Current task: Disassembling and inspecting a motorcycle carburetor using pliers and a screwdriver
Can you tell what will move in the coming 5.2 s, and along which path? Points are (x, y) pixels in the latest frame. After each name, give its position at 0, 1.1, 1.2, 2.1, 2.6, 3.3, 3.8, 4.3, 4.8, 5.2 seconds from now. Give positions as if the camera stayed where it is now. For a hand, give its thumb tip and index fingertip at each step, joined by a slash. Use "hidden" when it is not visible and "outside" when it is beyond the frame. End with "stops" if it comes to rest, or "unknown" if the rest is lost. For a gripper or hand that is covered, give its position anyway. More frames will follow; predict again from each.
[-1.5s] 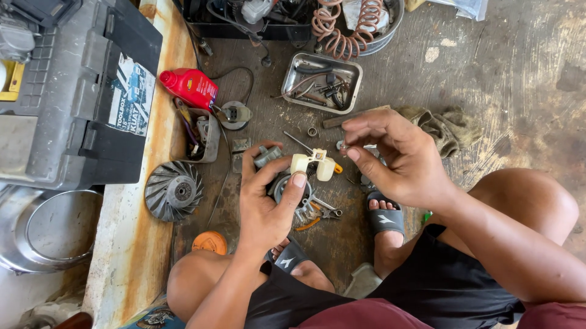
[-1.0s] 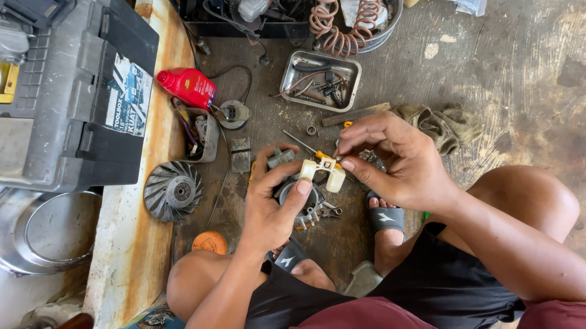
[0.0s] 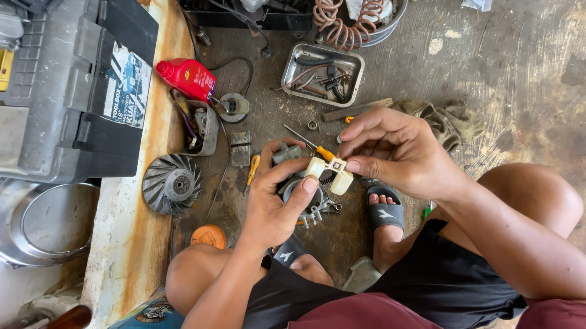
cream plastic carburetor float: (331, 172) (333, 173) (334, 175) (338, 177) (337, 178) (319, 153) (326, 130) (318, 159) (307, 167) (308, 169)
grey metal carburetor body: (297, 180) (297, 181) (297, 181) (302, 184) (301, 184) (300, 180) (308, 183) (311, 171) (315, 171) (316, 172)
left hand: (315, 184)/(317, 167) (318, 189)/(320, 170) (320, 189)/(321, 172) (324, 192)/(325, 177) (323, 191)/(324, 179) (305, 166)/(314, 163) (289, 159)/(306, 141) (283, 156)/(309, 138) (273, 149)/(325, 152) (273, 149)/(326, 153)
right hand: (352, 167)/(345, 138) (352, 170)/(344, 144) (352, 170)/(344, 144) (354, 170)/(342, 149) (354, 169)/(346, 148) (338, 193)/(336, 141) (342, 158)/(344, 117) (341, 179)/(335, 145) (333, 184)/(321, 154) (335, 189)/(323, 158)

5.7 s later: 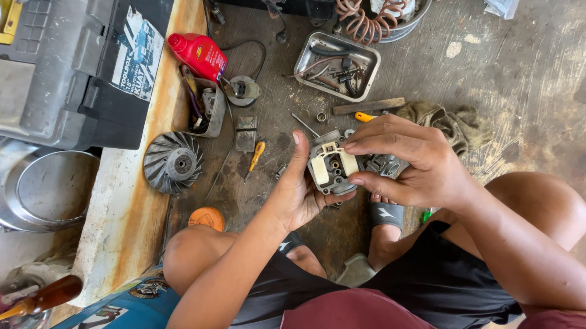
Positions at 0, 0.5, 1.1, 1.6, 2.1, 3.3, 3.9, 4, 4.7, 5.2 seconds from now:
cream plastic carburetor float: (332, 161) (333, 164) (326, 160) (273, 129) (275, 128) (295, 146) (331, 164) (328, 161) (329, 166) (330, 169)
grey metal carburetor body: (333, 165) (334, 167) (324, 162) (273, 130) (272, 128) (293, 143) (332, 162) (330, 161) (330, 168) (331, 172)
thin metal float hinge pin: hidden hidden hidden hidden hidden hidden (362, 142) (356, 144) (349, 147) (345, 150)
left hand: (294, 137)/(345, 148) (294, 137)/(344, 144) (284, 133)/(335, 133) (227, 123)/(285, 112) (292, 153)/(271, 117) (311, 167)/(292, 113) (347, 191)/(319, 126) (345, 189)/(320, 127) (347, 194)/(314, 131) (344, 195)/(320, 142)
right hand: (356, 183)/(352, 151) (356, 184)/(350, 156) (351, 183)/(344, 146) (332, 134)/(326, 129) (318, 139)/(322, 125) (342, 64)/(341, 52) (372, 151)/(379, 140) (368, 153)/(373, 144) (360, 153)/(364, 148) (360, 156)/(363, 151)

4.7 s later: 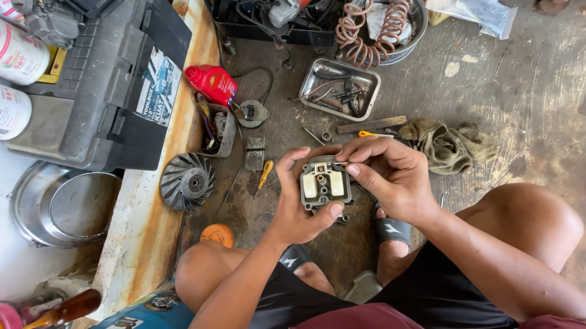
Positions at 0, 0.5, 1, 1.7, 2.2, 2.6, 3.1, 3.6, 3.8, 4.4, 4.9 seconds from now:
cream plastic carburetor float: (323, 181) (324, 184) (327, 185) (327, 186) (330, 191) (335, 192) (330, 182) (328, 176) stops
grey metal carburetor body: (324, 183) (325, 186) (328, 189) (329, 190) (330, 194) (334, 194) (326, 184) (320, 177) stops
left hand: (340, 207)/(309, 150) (338, 208)/(314, 160) (321, 206)/(310, 165) (313, 203)/(314, 178) (310, 208)/(317, 182) (337, 220)/(319, 184) (339, 208)/(311, 173) (338, 199)/(307, 169) (341, 194)/(310, 168) (339, 191)/(313, 167) (340, 192)/(310, 173)
right hand: (351, 169)/(354, 164) (352, 171)/(355, 167) (351, 172)/(354, 168) (350, 171)/(353, 170) (355, 176)/(354, 171) (354, 177)/(355, 173) (353, 196)/(344, 156) (342, 186)/(339, 152) (346, 180)/(338, 153) stops

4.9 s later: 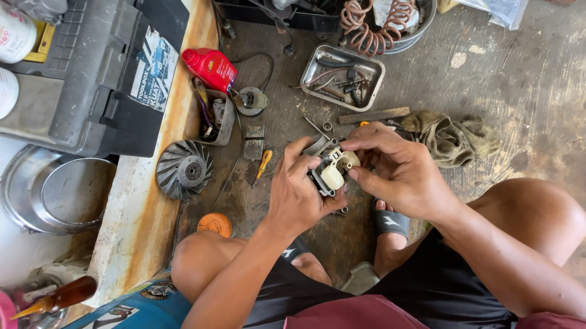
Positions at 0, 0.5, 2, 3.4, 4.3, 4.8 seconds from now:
cream plastic carburetor float: (338, 168) (330, 166) (303, 133) (317, 151) (335, 170) (336, 168)
grey metal carburetor body: (328, 167) (327, 167) (294, 138) (309, 153) (324, 168) (320, 171)
small carburetor jet: hidden hidden hidden (370, 152) (359, 165) (352, 164)
left hand: (345, 184)/(314, 163) (343, 187)/(312, 157) (309, 152)/(279, 117) (329, 172)/(296, 123) (340, 190)/(312, 141) (337, 185)/(318, 140)
right hand: (352, 171)/(344, 145) (352, 182)/(342, 150) (343, 161)/(336, 159) (378, 150)/(371, 142) (371, 174)/(365, 166) (368, 171)/(360, 163)

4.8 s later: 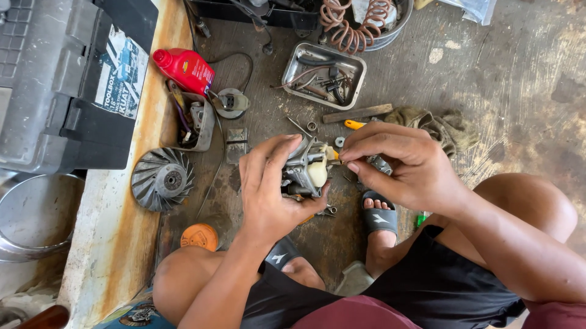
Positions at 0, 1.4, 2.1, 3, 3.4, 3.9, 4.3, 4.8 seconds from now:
cream plastic carburetor float: (320, 167) (320, 168) (324, 171) (259, 139) (257, 136) (288, 128) (302, 141) (309, 157)
grey metal carburetor body: (303, 171) (303, 173) (309, 175) (251, 145) (252, 141) (289, 136) (303, 146) (308, 160)
long yellow-handled screwdriver: (320, 143) (320, 143) (320, 143) (318, 147) (318, 138) (372, 85) (428, 111) (386, 147)
left hand: (321, 185)/(299, 139) (324, 186)/(297, 139) (330, 192)/(304, 142) (271, 160)/(235, 132) (269, 148)/(238, 134) (300, 147)/(270, 129) (307, 161)/(287, 125) (271, 148)/(303, 137)
right hand: (353, 168)/(345, 161) (354, 165)/(344, 153) (363, 159)/(356, 156) (326, 158)/(338, 155) (323, 153)/(337, 138) (398, 92)/(406, 56) (447, 98)/(447, 52) (392, 158)/(374, 124)

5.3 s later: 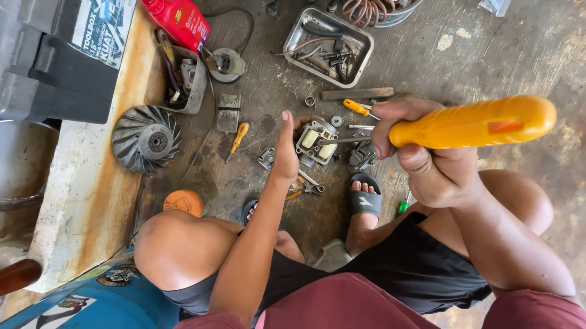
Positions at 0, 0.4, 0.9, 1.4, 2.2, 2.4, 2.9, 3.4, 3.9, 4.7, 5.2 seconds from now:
cream plastic carburetor float: (319, 143) (320, 147) (322, 149) (324, 149) (323, 148) (323, 149) (335, 167) (324, 138) (338, 125) (355, 114) (365, 131)
grey metal carburetor body: (317, 144) (318, 148) (320, 149) (322, 150) (322, 149) (321, 149) (333, 163) (323, 139) (336, 126) (354, 117) (363, 132)
long yellow-handled screwdriver: (394, 135) (390, 142) (407, 131) (403, 133) (497, 57) (498, 58) (349, 104) (336, 120) (351, 106) (368, 98) (376, 106)
left hand: (283, 115)/(322, 120) (285, 115)/(325, 126) (291, 115)/(328, 128) (293, 114)/(329, 129) (297, 113)/(329, 123) (297, 113)/(329, 122) (333, 121)/(335, 108) (307, 107)/(308, 102) (320, 100)/(320, 101) (340, 94)/(342, 95) (345, 106)/(346, 108)
right hand: (400, 153)/(382, 111) (402, 162)/(388, 123) (417, 146)/(399, 90) (412, 151)/(393, 92) (551, 37)/(489, 12) (547, 39)/(488, 13) (349, 106)/(344, 105) (361, 94)/(361, 98) (437, 128)/(445, 128) (434, 101)/(432, 112) (446, 103)/(437, 117)

